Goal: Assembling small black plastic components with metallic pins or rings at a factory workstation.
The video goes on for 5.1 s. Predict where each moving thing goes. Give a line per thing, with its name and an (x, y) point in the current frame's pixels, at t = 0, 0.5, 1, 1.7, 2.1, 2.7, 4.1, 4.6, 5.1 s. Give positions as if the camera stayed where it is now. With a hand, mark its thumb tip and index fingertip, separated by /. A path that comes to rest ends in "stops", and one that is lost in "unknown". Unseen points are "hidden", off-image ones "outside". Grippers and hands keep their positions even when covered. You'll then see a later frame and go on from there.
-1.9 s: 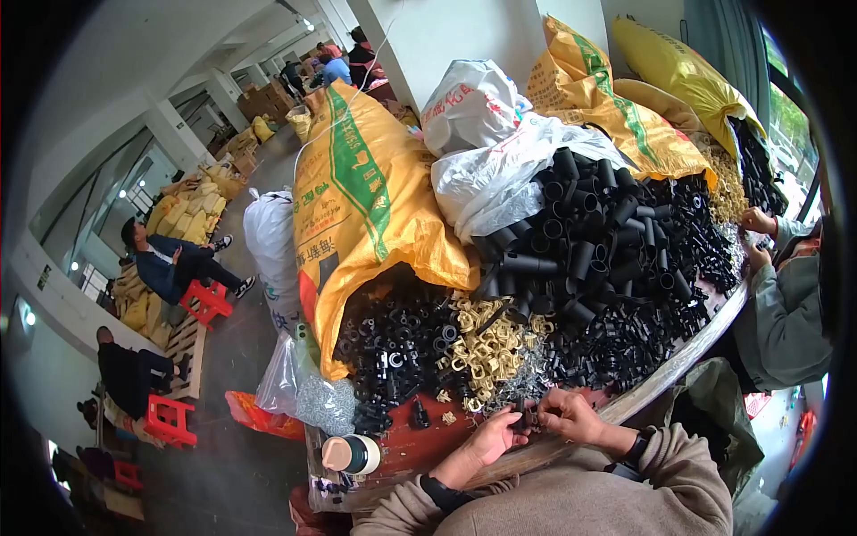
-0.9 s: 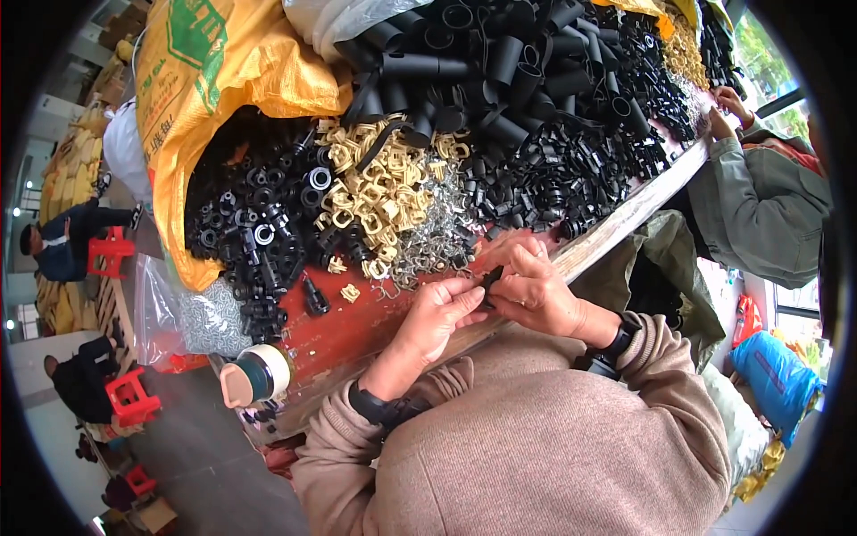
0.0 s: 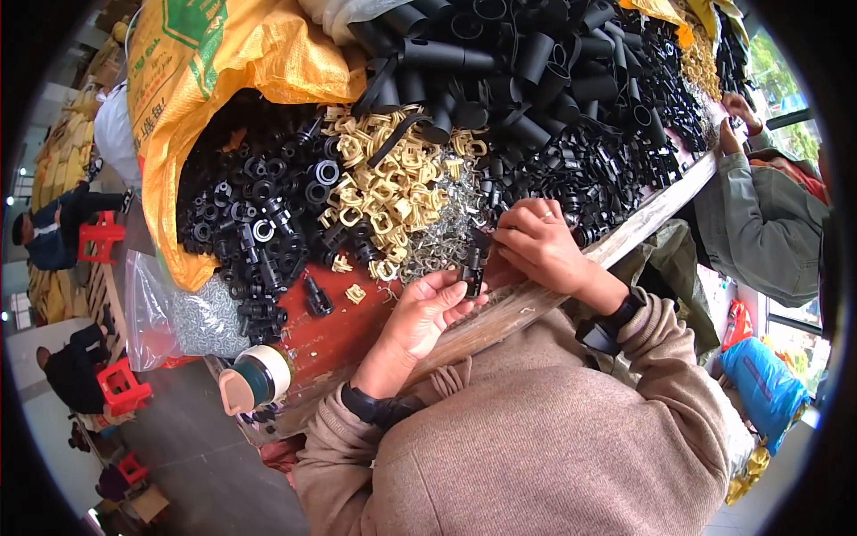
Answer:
black plastic stem piece: (474, 268) (464, 270) (460, 274) (460, 265) (463, 264) (459, 252) (452, 246) (449, 245) (471, 259)
left hand: (461, 286)/(471, 277) (450, 284)/(461, 275) (447, 287)/(460, 277) (445, 278)/(458, 270) (448, 276)/(459, 268) (446, 267)/(456, 257) (442, 261)/(449, 248) (440, 261)/(450, 246) (459, 275)/(468, 257)
right hand: (510, 251)/(505, 236) (513, 231)/(504, 216) (494, 229)/(490, 217) (496, 220)/(495, 205) (483, 211)/(481, 195) (490, 219)/(493, 211) (480, 246)/(483, 256) (489, 247)/(492, 253) (486, 277)/(489, 268)

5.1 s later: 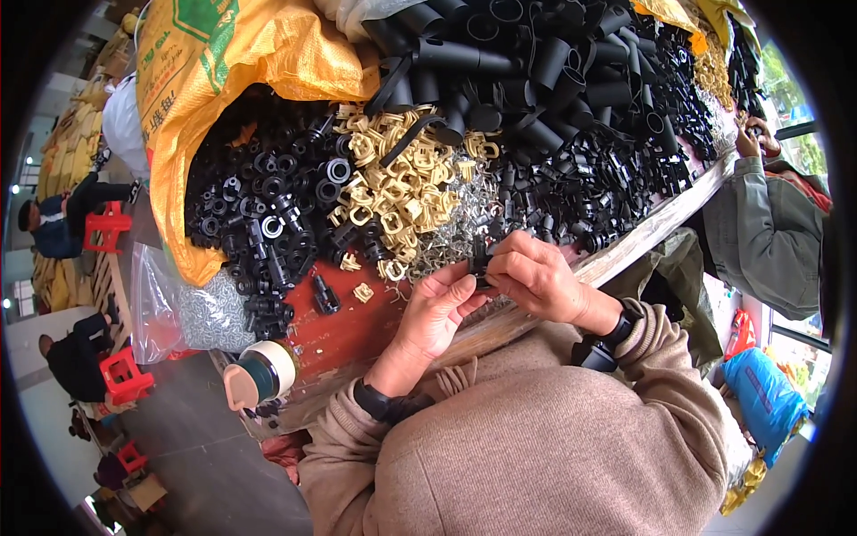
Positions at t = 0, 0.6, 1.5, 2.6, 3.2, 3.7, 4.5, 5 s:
black plastic stem piece: (481, 263) (479, 275) (425, 263) (471, 302) (474, 323) (475, 283) (496, 256) (500, 272)
cream plastic clip: hidden hidden (449, 234) (487, 293) (481, 320) (473, 298) (494, 270) (501, 276)
left hand: (468, 278)/(478, 260) (467, 296)/(478, 281) (422, 281)/(429, 270) (455, 296)/(472, 292) (467, 308)/(483, 309) (465, 298)/(477, 288) (488, 277)/(491, 264) (499, 286)/(508, 278)
right hand: (495, 281)/(499, 273) (492, 300)/(498, 292) (462, 246)/(451, 230) (502, 302)/(484, 274) (501, 323)/(476, 297) (548, 226)/(552, 210) (519, 273)/(511, 258) (516, 288)/(515, 265)

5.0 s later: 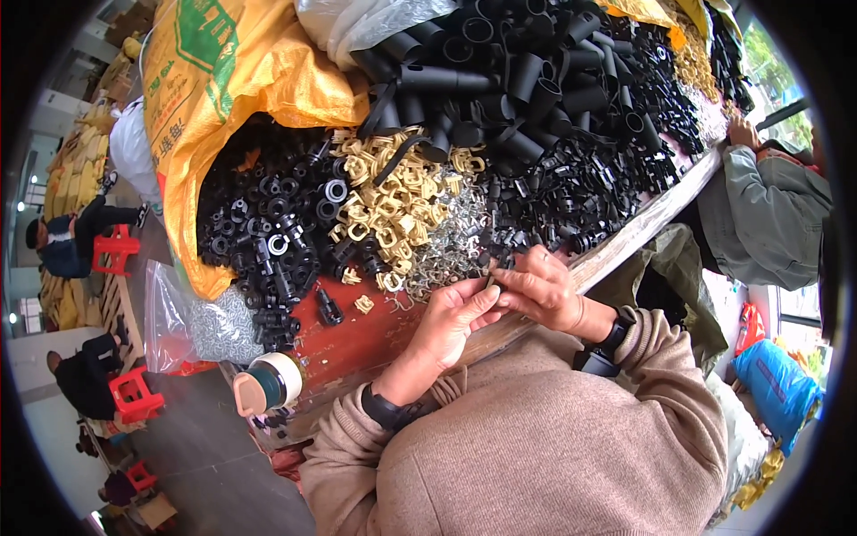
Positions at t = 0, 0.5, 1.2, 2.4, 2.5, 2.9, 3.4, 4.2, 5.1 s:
black plastic stem piece: (490, 277) (509, 273) (480, 261) (483, 283) (482, 277) hidden hidden hidden hidden
black plastic stem piece: (328, 307) (328, 307) (328, 307) (328, 307) (328, 307) (328, 307) (328, 307) (328, 307) (347, 308)
black plastic tube sleeve: hidden hidden (521, 149) (512, 279) (508, 277) (504, 281) (522, 302) (509, 296) hidden
cream plastic clip: (491, 281) (504, 286) (475, 270) (485, 284) (482, 279) hidden hidden hidden hidden
left hand: (490, 290)/(499, 283) (499, 289)/(508, 285) (471, 268)/(476, 254) (489, 289)/(492, 274) (488, 288)/(490, 273) (486, 284)/(489, 273) (499, 290)/(494, 264) (481, 214)/(503, 207) (358, 317)/(338, 293)
right hand: (506, 292)/(503, 270) (578, 239)/(588, 212) (531, 165)/(528, 136) (500, 264)/(494, 266) (499, 256)/(491, 254) (496, 249)/(485, 258) (553, 321)/(478, 277) (536, 288)/(475, 283) (550, 284)/(541, 274)

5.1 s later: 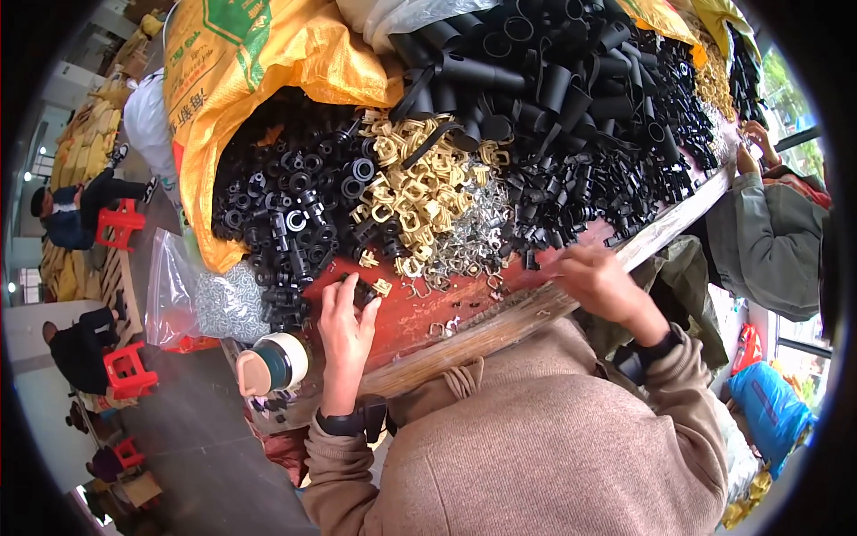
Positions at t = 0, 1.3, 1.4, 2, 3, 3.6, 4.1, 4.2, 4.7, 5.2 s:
black plastic stem piece: (362, 292) (467, 302) (469, 301) (470, 285) (492, 268) (506, 276) (499, 272) (495, 268) (487, 262) (488, 238)
left hand: (372, 303)/(353, 277) (462, 311)/(472, 286) (469, 315)/(476, 289) (486, 282)/(483, 273) (471, 272)/(490, 261) (494, 279)/(509, 274) (488, 285)/(499, 280) (482, 278)/(493, 273) (472, 270)/(482, 268) (473, 246)/(480, 239)
right hand: (568, 283)/(561, 272) (492, 278)/(483, 275) (493, 277)/(484, 273) (494, 271)/(481, 263) (512, 272)/(511, 273) (517, 292)/(516, 284) (510, 291)/(513, 282) (508, 260)/(508, 248) (513, 211)/(511, 203) (508, 241)/(501, 227)

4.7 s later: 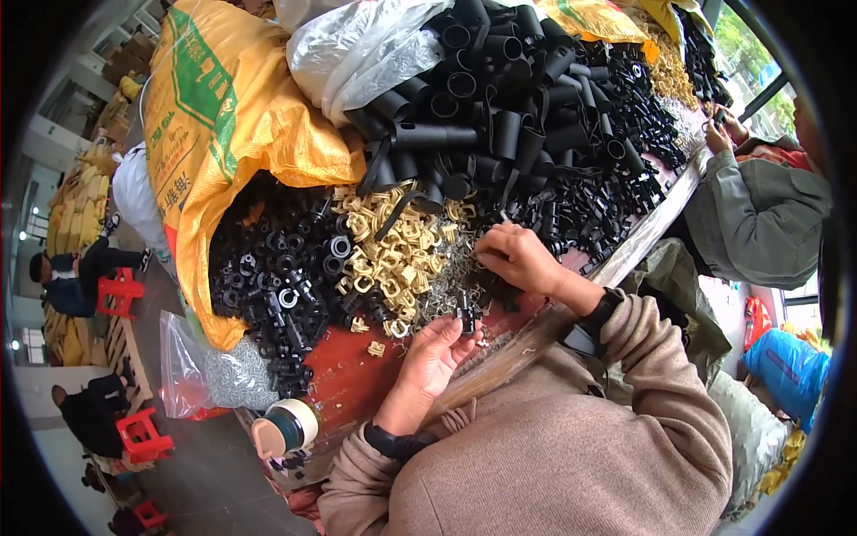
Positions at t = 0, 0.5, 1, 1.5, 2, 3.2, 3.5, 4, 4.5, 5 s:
black plastic stem piece: (466, 314) (463, 294) (461, 293) (461, 295) (461, 302) (486, 307) (503, 309) (520, 314) (499, 323) (406, 324)
metal spring clip: hidden (477, 292) (477, 301) (477, 299) (481, 298) (502, 312) (515, 312) hidden hidden hidden
left hand: (454, 323)/(464, 318) (450, 301)/(456, 294) (457, 306)/(460, 293) (452, 308)/(459, 296) (450, 315)/(458, 303) (473, 320)/(487, 306) (495, 322)/(504, 307) (510, 324)/(518, 313) (492, 340)/(503, 331) (403, 332)/(408, 322)
right hand: (486, 259)/(483, 253) (483, 291)/(475, 279) (487, 305)/(479, 287) (483, 296)/(484, 289) (491, 296)/(491, 303) (510, 304)/(509, 312) (523, 305)/(524, 312) (535, 329)/(540, 322) (515, 343)/(519, 329) (429, 307)/(419, 293)

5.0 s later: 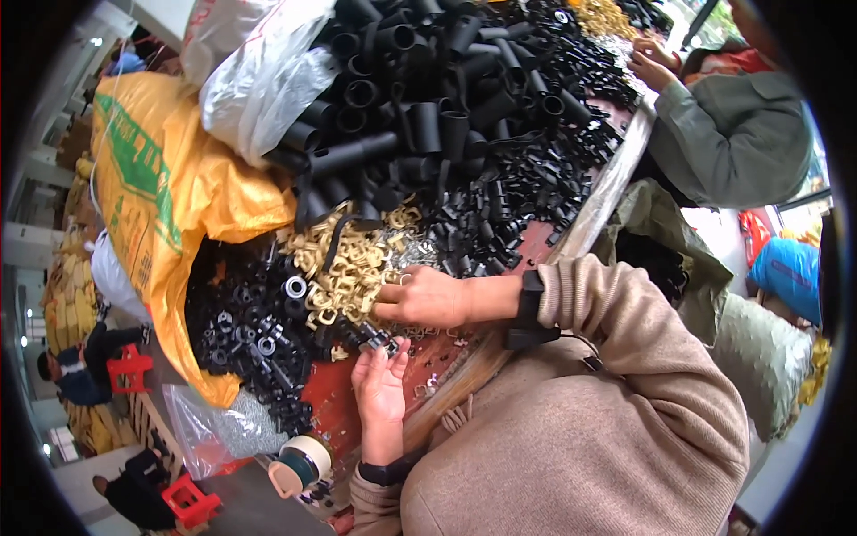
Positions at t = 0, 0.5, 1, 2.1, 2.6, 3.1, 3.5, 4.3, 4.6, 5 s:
black plastic stem piece: (380, 340) (399, 319) (451, 318) (457, 291) (469, 287) (472, 253) (485, 278) (552, 232) (522, 234) (518, 245)
cream plastic clip: hidden (426, 301) (459, 320) (464, 306) (477, 300) (471, 265) (486, 290) (551, 241) (524, 243) (519, 257)
left hand: (378, 349)/(382, 337) (397, 331)/(399, 316) (445, 325)/(451, 312) (454, 318)/(443, 288) outside outside unknown
right hand: (400, 317)/(385, 306) (432, 310)/(435, 301) (461, 316)/(462, 321) (467, 312)/(459, 309) (477, 308)/(479, 300) (472, 277)/(471, 252) (490, 305)/(477, 284) (555, 253)/(554, 226) (529, 257)/(519, 228) (524, 275)/(518, 248)

